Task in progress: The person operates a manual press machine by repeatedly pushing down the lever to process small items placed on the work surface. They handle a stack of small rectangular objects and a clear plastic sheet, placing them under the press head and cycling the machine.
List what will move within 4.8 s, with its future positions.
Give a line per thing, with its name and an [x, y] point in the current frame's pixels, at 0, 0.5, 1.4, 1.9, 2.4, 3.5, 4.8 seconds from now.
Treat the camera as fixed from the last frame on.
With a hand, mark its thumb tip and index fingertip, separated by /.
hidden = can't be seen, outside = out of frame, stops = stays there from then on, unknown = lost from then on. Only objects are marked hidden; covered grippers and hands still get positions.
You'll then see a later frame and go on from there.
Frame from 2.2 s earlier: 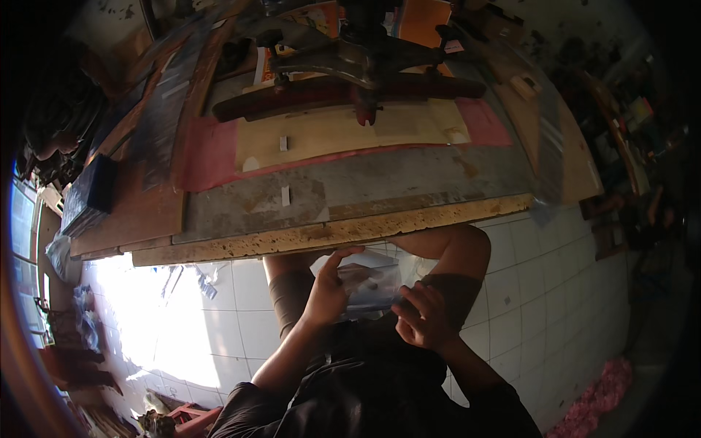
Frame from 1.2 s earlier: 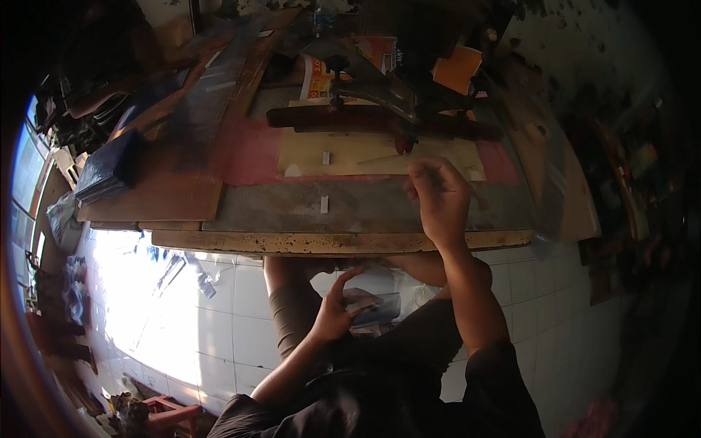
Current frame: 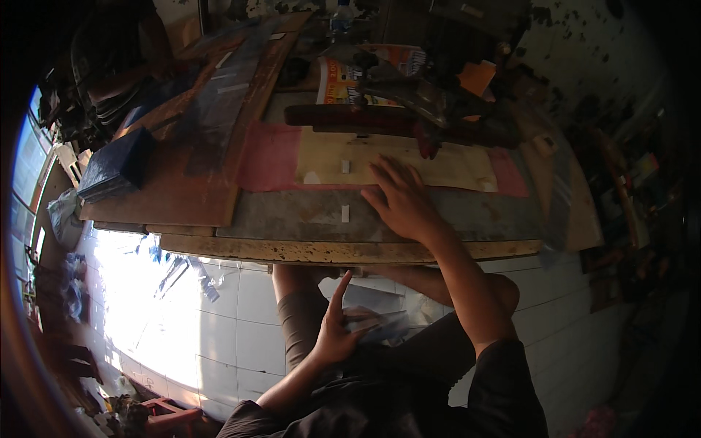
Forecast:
stack of clear plastic sleeves: [378, 325] [376, 325] [375, 325] [374, 324] [375, 324] [370, 318] [364, 311]
left hand: [375, 326]/[347, 275] [370, 326]/[341, 275] [367, 325]/[341, 274] [365, 324]/[341, 273] [366, 325]/[343, 274] [366, 314]/[335, 265] [364, 311]/[337, 265]

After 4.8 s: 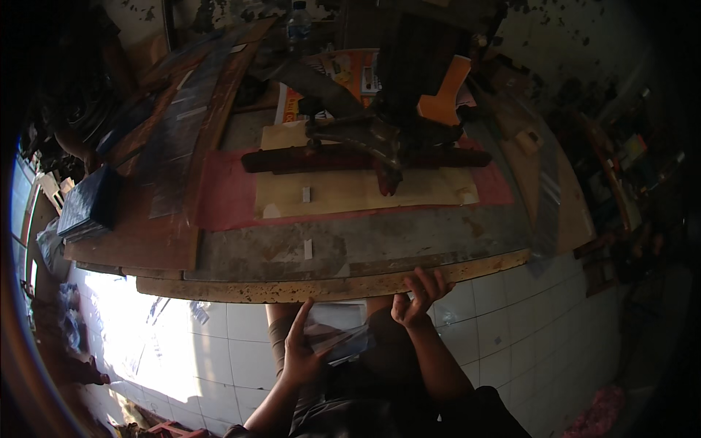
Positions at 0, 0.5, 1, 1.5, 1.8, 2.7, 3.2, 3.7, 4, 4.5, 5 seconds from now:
clear plastic sheet: [354, 216] [354, 216] [359, 214] [368, 184] [365, 186] [362, 196] [359, 207] stops
left hand: [341, 342]/[309, 298] [342, 340]/[311, 296] [340, 335]/[314, 292] [342, 332]/[314, 289] [342, 331]/[313, 289] [340, 330]/[312, 289] [340, 334]/[311, 291] [339, 334]/[308, 284] stops
right hand: [397, 299]/[405, 280] [403, 302]/[411, 276] [370, 226]/[372, 196] [350, 157]/[352, 145] [348, 165]/[348, 153] [348, 194]/[340, 171] [347, 236]/[345, 206] [345, 223]/[344, 194] stops

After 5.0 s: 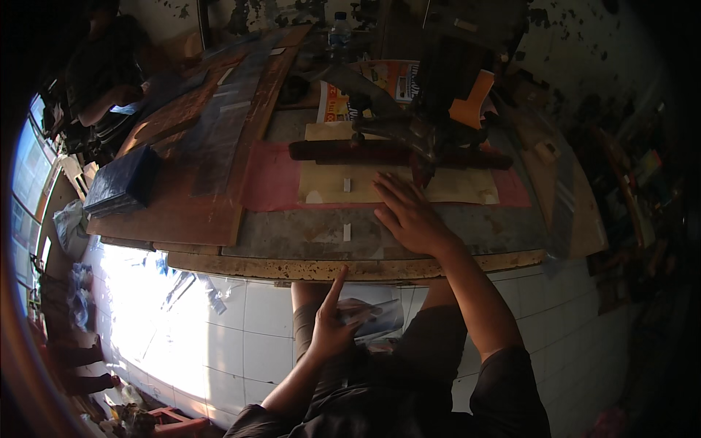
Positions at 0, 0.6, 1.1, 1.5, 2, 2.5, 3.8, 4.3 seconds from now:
stack of clear plastic sleeves: [377, 319] [373, 318] [374, 318] [373, 318] [374, 318] [374, 318] [383, 324] [386, 352]
clear plastic sheet: [393, 202] [394, 204] [394, 206] [394, 206] [394, 206] [394, 206] [394, 206] [409, 260]
left hand: [368, 317]/[339, 269] [375, 317]/[341, 270] [372, 317]/[337, 272] [372, 316]/[337, 272] [373, 316]/[335, 270] [373, 317]/[337, 270] [373, 323]/[344, 268] [378, 356]/[372, 307]

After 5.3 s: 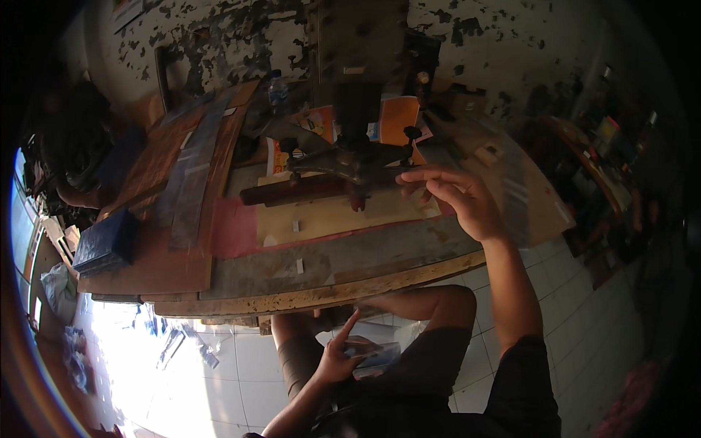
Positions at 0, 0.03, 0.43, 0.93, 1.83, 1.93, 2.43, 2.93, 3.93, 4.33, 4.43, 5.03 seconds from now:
stack of clear plastic sleeves: [375, 355] [375, 354] [377, 352] [377, 350] [377, 349] [377, 349] [378, 348] [357, 333] [351, 336] [346, 328] [345, 329] [351, 333]
clear plastic sheet: [413, 228] [414, 225] [414, 221] [413, 221] [420, 220] [420, 220] [423, 220] [372, 371] [470, 160] [467, 153] [466, 153] [474, 149]
left hand: [367, 355]/[354, 312] [368, 355]/[353, 311] [371, 352]/[347, 310] [368, 351]/[341, 306] [372, 349]/[342, 305] [370, 349]/[341, 305] [371, 348]/[346, 305] [351, 334]/[326, 295] [341, 339]/[338, 318] [337, 335]/[333, 313] [336, 334]/[333, 312] [342, 336]/[340, 316]
right hand: [431, 182]/[407, 177] [435, 176]/[408, 173] [459, 144]/[406, 164] [468, 127]/[402, 160] [495, 123]/[413, 160] [497, 122]/[414, 159] [494, 127]/[414, 164] [382, 387]/[377, 389] [480, 156]/[473, 150] [477, 143]/[465, 138] stops

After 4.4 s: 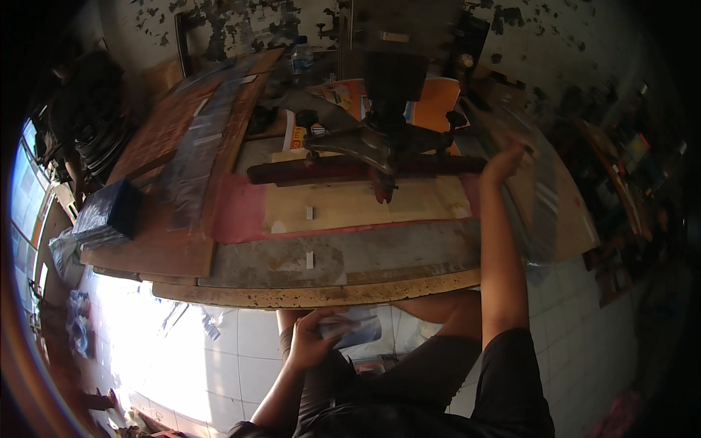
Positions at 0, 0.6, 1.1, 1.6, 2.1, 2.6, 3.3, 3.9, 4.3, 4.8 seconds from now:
stack of clear plastic sleeves: [354, 328] [360, 335] [365, 340] [367, 354] [382, 366] [382, 396] [392, 380] [392, 375] [379, 390] [372, 361]
clear plastic sheet: hidden hidden hidden hidden [392, 348] [435, 337] [439, 311] [440, 322] [428, 359] [416, 303]
left hand: [343, 332]/[343, 309] [349, 336]/[350, 314] [353, 342]/[357, 320] [356, 354]/[357, 317] [373, 375]/[386, 326] [372, 401]/[393, 370] [381, 383]/[400, 338] [378, 384]/[391, 330] [369, 393]/[392, 360] [365, 369]/[370, 339]
right hand: [521, 144]/[507, 135] [520, 144]/[503, 136] [516, 143]/[497, 137] [489, 152]/[488, 160] [427, 330]/[395, 332] [462, 321]/[486, 290] [480, 272]/[492, 252] [495, 339]/[507, 328] [460, 349]/[465, 340] [430, 278]/[458, 240]

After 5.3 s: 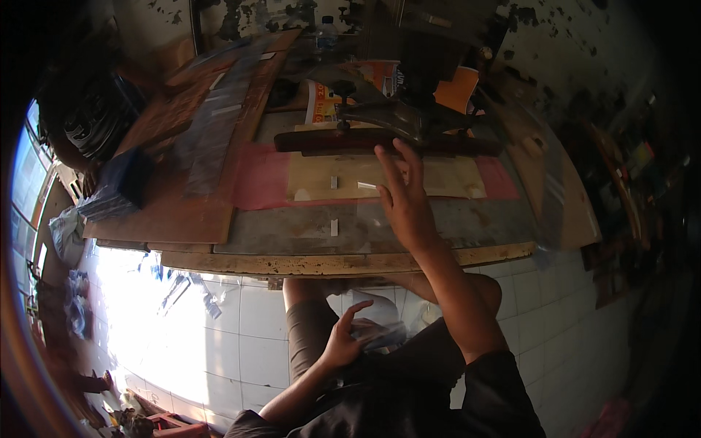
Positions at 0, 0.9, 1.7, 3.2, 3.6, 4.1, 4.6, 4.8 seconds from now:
stack of clear plastic sleeves: [380, 335] [371, 342] [372, 338] [371, 337] [366, 331] [366, 321] stops
left hand: [378, 337]/[370, 304] [369, 342]/[356, 310] [367, 339]/[357, 306] [368, 337]/[355, 304] [365, 333]/[351, 298] [363, 322]/[345, 287] stops
right hand: [385, 189]/[389, 151] [356, 209]/[357, 186] [355, 205]/[356, 181] [353, 207]/[355, 179] [359, 224]/[359, 196] [410, 286]/[417, 261] [402, 282]/[417, 266] [402, 283]/[417, 267]

